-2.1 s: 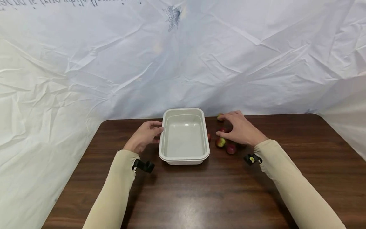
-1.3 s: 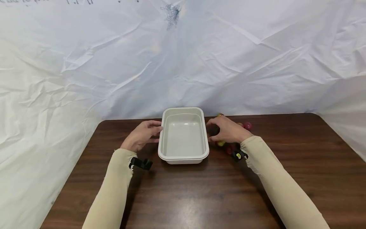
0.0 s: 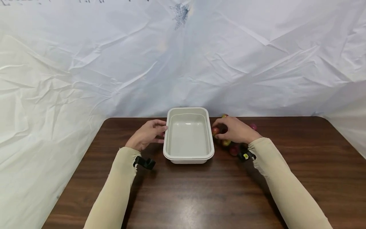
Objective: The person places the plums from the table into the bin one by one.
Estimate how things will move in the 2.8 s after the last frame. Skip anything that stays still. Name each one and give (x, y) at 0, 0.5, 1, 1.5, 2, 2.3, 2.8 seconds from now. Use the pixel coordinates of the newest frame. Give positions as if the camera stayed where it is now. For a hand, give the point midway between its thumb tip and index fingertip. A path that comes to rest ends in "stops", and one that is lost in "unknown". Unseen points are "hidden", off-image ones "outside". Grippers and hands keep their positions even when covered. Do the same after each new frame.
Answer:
red and yellow plum: (216, 131) (219, 123) (211, 123) (204, 132) (202, 139) (196, 149) (196, 149)
right hand: (216, 133) (219, 125) (212, 125) (204, 134) (205, 136) (210, 130) (225, 120)

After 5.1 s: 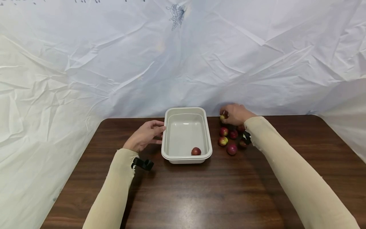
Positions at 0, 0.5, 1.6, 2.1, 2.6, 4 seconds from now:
yellow and red plum: (224, 117) (226, 115) (212, 125) (202, 130) (199, 136) (181, 138)
right hand: (224, 119) (225, 117) (211, 127) (202, 133) (198, 138) (219, 132)

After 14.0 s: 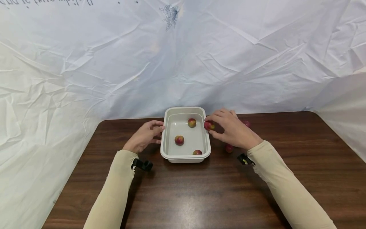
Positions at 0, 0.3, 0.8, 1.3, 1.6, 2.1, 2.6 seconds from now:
red and yellow-green plum: (209, 125) (205, 128) (200, 134) (200, 137) (197, 141) (199, 144) (199, 144)
right hand: (209, 127) (205, 131) (200, 136) (199, 139) (200, 138) (212, 131) (221, 135)

